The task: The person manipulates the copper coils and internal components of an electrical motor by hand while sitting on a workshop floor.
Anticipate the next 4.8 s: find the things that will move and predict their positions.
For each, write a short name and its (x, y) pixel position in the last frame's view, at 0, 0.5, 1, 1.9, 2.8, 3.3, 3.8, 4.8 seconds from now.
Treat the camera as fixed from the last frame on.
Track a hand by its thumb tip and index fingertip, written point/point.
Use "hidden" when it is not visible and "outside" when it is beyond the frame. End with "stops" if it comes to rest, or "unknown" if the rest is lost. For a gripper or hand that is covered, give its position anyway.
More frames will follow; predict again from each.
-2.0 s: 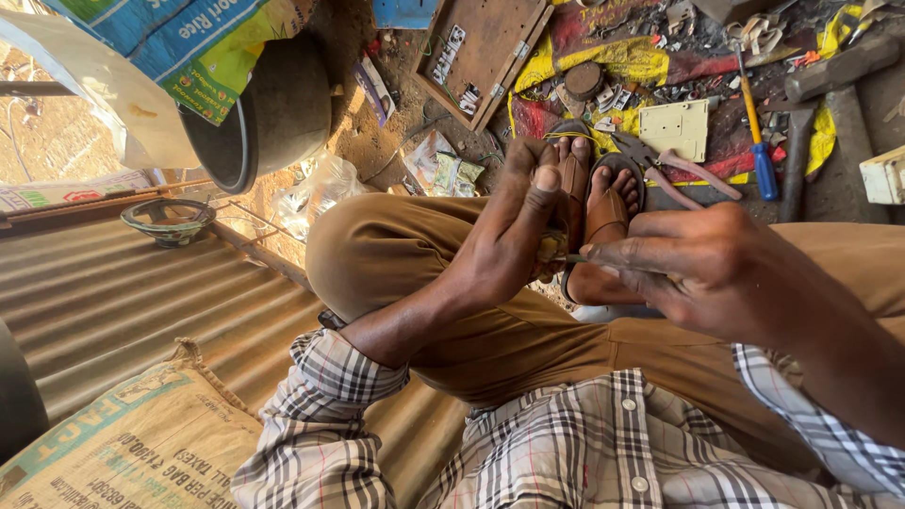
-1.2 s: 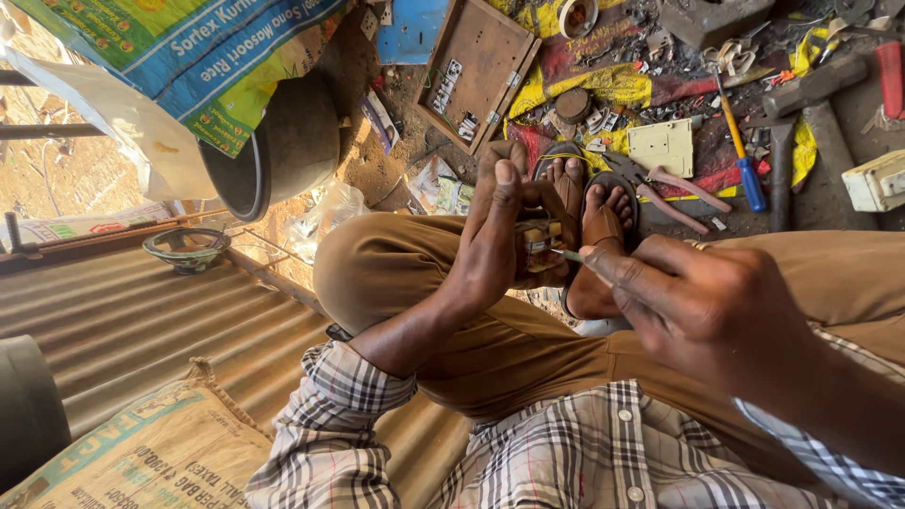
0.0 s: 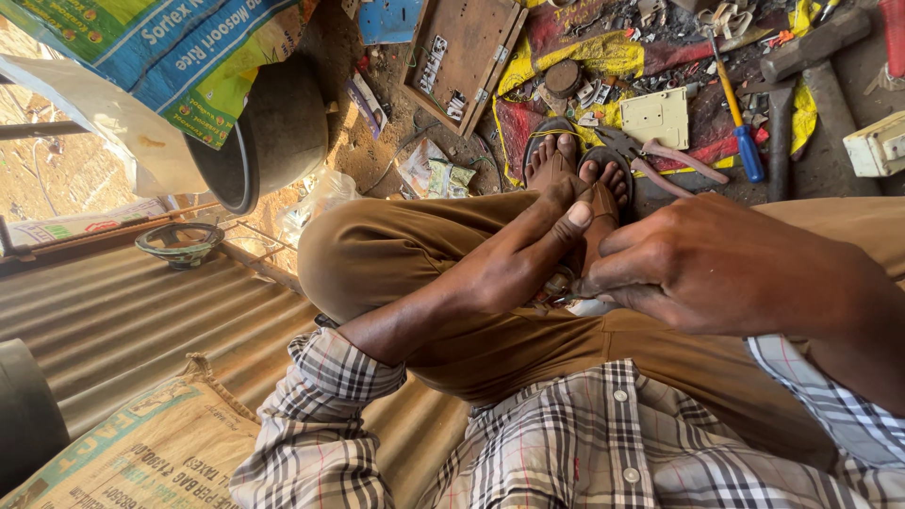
small laminated motor core: (556, 284) (544, 213) (570, 181) (544, 177) (555, 189) (559, 207) (556, 200) (563, 207)
green screwdriver: (587, 291) (631, 184) (625, 167) (611, 201) (601, 245) (628, 207) (657, 167) (657, 196)
copper wire coil: hidden (552, 216) (560, 206) (572, 190) (572, 229) (597, 216) (607, 194) (613, 207)
left hand: (580, 215)/(585, 173) (517, 143)/(562, 166) (519, 186)/(561, 125) (550, 176)/(550, 137) (580, 237)/(563, 179) (585, 235)/(598, 163) (571, 227)/(606, 159) (584, 233)/(610, 191)
right hand: (625, 307)/(591, 291) (621, 211)/(602, 178) (583, 215)/(570, 140) (573, 205)/(574, 166) (573, 238)/(567, 216) (596, 201)/(599, 193) (605, 189)/(612, 182) (607, 202)/(601, 200)

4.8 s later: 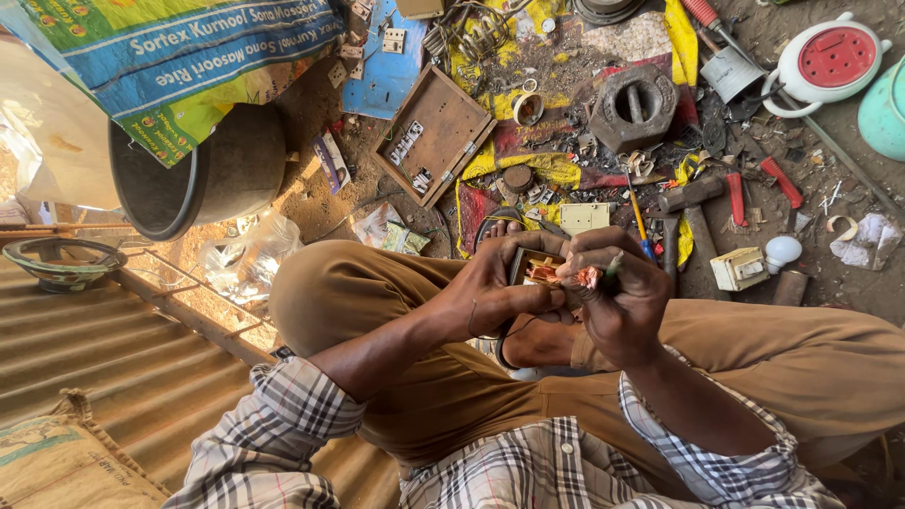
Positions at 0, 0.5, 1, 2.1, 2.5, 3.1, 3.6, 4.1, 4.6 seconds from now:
small laminated motor core: (536, 270) (540, 273) (549, 275) (515, 270) (512, 266) (506, 282) (502, 291) stops
green screwdriver: (611, 271) (622, 285) (652, 280) (616, 293) (575, 280) (584, 280) (554, 288) (539, 294) (534, 299)
copper wire coil: (577, 276) (587, 285) (603, 287) (538, 267) (532, 262) (524, 289) (523, 313) (519, 317) (513, 318)
left hand: (554, 293)/(573, 263) (560, 298)/(583, 261) (561, 309)/(593, 260) (516, 230)/(542, 250) (502, 221)/(533, 240) (504, 223)/(527, 264) (503, 226)/(521, 260) (504, 251)/(508, 241) (490, 243)/(509, 259)
right hand: (571, 271)/(568, 269) (586, 277)/(583, 272) (592, 285)/(599, 282) (604, 300)/(579, 280) (589, 305)/(562, 271) (572, 293)/(553, 273) (569, 305)/(543, 287) (554, 302)/(546, 287) (530, 318)/(539, 266)

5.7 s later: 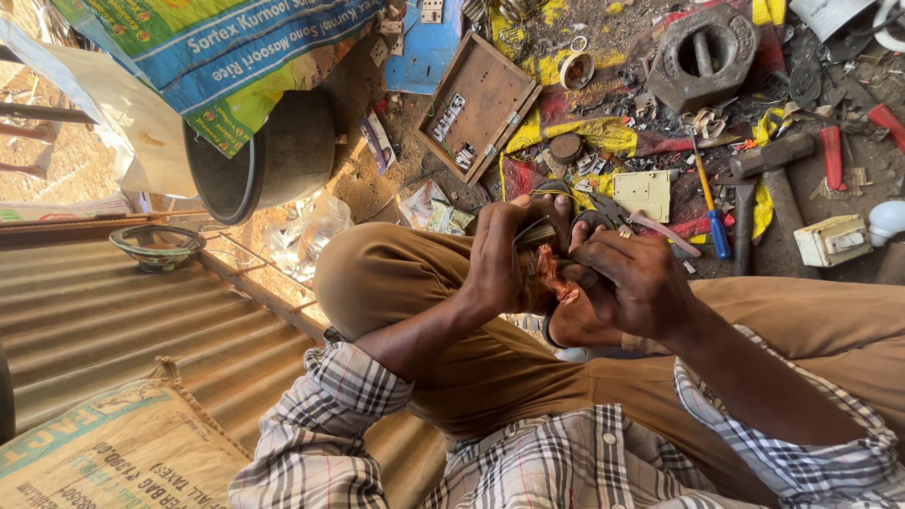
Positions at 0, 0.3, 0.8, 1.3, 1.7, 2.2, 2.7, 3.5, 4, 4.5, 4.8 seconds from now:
small laminated motor core: (534, 260) (532, 264) (542, 257) (530, 238) (530, 254) (521, 254) (531, 261) stops
green screwdriver: (570, 262) (569, 275) (569, 300) (559, 320) (554, 300) (576, 254) (566, 263) (559, 260) (563, 262) (577, 256) (573, 259)
orange insulation strip: hidden hidden hidden hidden (749, 121) (728, 132) stops
left hand: (535, 223)/(538, 221) (529, 207)/(550, 247) (523, 209)/(547, 222) (533, 222)/(518, 194) (539, 222)/(534, 200) (513, 225)/(529, 206) (521, 218)/(538, 227) (507, 213)/(538, 228) (556, 237)/(529, 225) (499, 209)/(543, 239) (505, 208)/(549, 237)
right hand: (568, 267)/(573, 253) (569, 280)/(579, 269) (556, 309)/(561, 242) (541, 325)/(552, 273) (546, 311)/(561, 267) (603, 263)/(588, 243) (595, 282)/(574, 260) (589, 282)/(571, 258) (579, 272)/(577, 263) (587, 266)/(587, 254) (580, 270)/(577, 259)

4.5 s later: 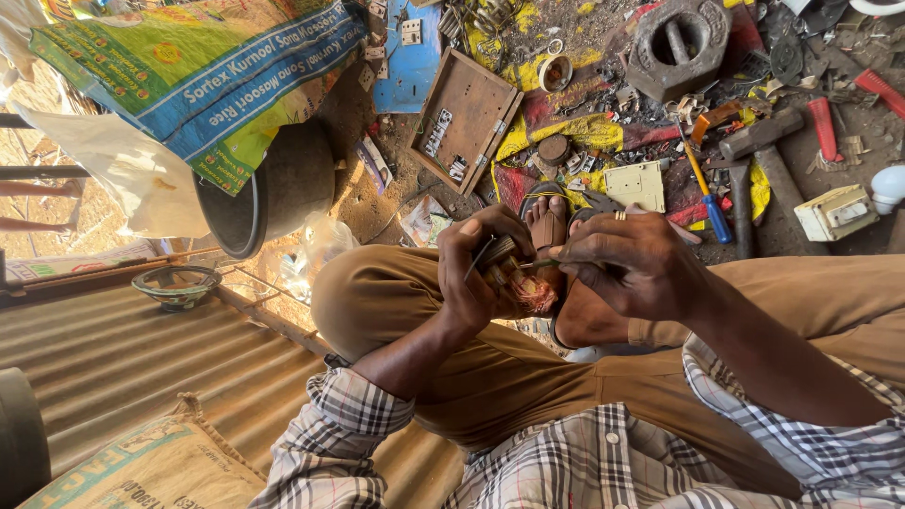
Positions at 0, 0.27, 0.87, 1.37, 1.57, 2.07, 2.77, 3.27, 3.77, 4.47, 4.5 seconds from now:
small laminated motor core: (505, 270) (510, 269) (470, 238) (471, 252) (459, 241) (425, 204) (441, 202) (461, 203) (459, 194) (468, 184) (468, 185)
green screwdriver: (554, 262) (551, 265) (670, 136) hidden hidden hidden (658, 178) stops
pink-handled pliers: (622, 209) (622, 209) (622, 209) (627, 207) (627, 211) (600, 162) (542, 217) (550, 216) (558, 193) stops
copper wire coil: (534, 293) (538, 293) (502, 264) (499, 248) (487, 232) (448, 183) (470, 184) (492, 195) (477, 179) (500, 172) (500, 172)
left hand: (471, 224)/(521, 248) (476, 222)/(526, 244) (432, 195)/(484, 224) (421, 215)/(475, 216) (422, 208)/(457, 206) (406, 176)/(415, 173) (433, 188)/(433, 187) (459, 216)/(454, 196) (478, 187)/(486, 161) (475, 178)/(488, 160) (472, 177)/(488, 159)
right hand: (567, 269)/(564, 259) (560, 274)/(555, 264) (664, 145)/(654, 133) (633, 215)/(657, 216) (628, 215)/(648, 211) (631, 208)/(610, 180) (563, 266)/(520, 220) (577, 239)/(540, 217) (598, 230)/(562, 208) (591, 239)/(559, 202) (588, 238)/(557, 201)

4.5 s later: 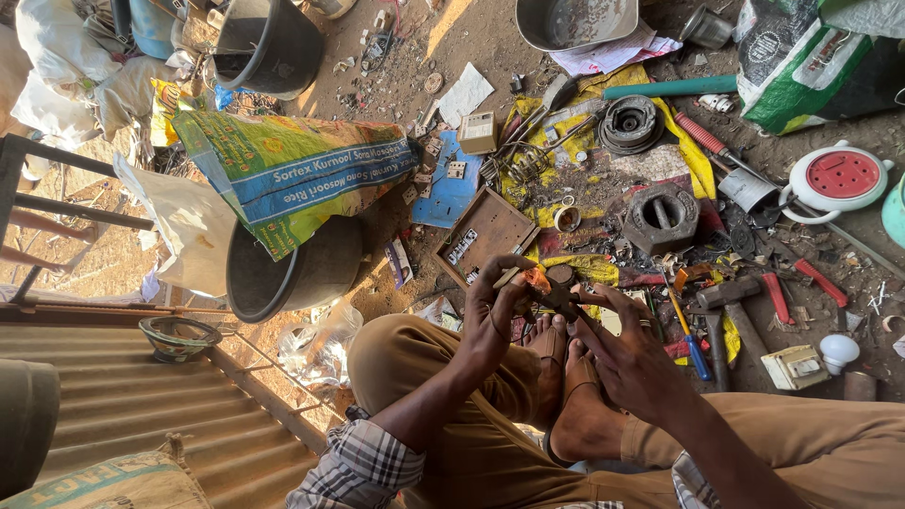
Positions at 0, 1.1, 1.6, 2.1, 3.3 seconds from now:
pink-handled pliers: (573, 312) (558, 331) (561, 332) (557, 330) (626, 321)
copper wire coil: (534, 281) (533, 278) (538, 279) (539, 274) (582, 274)
left hand: (518, 278)/(529, 269) (495, 266)/(507, 268) (497, 258)/(514, 270) (493, 260)/(513, 270) (545, 291)/(551, 273)
right hand: (596, 351)/(574, 315) (573, 386)/(556, 370) (578, 387)/(569, 382) (576, 386)/(567, 378) (645, 359)/(613, 331)

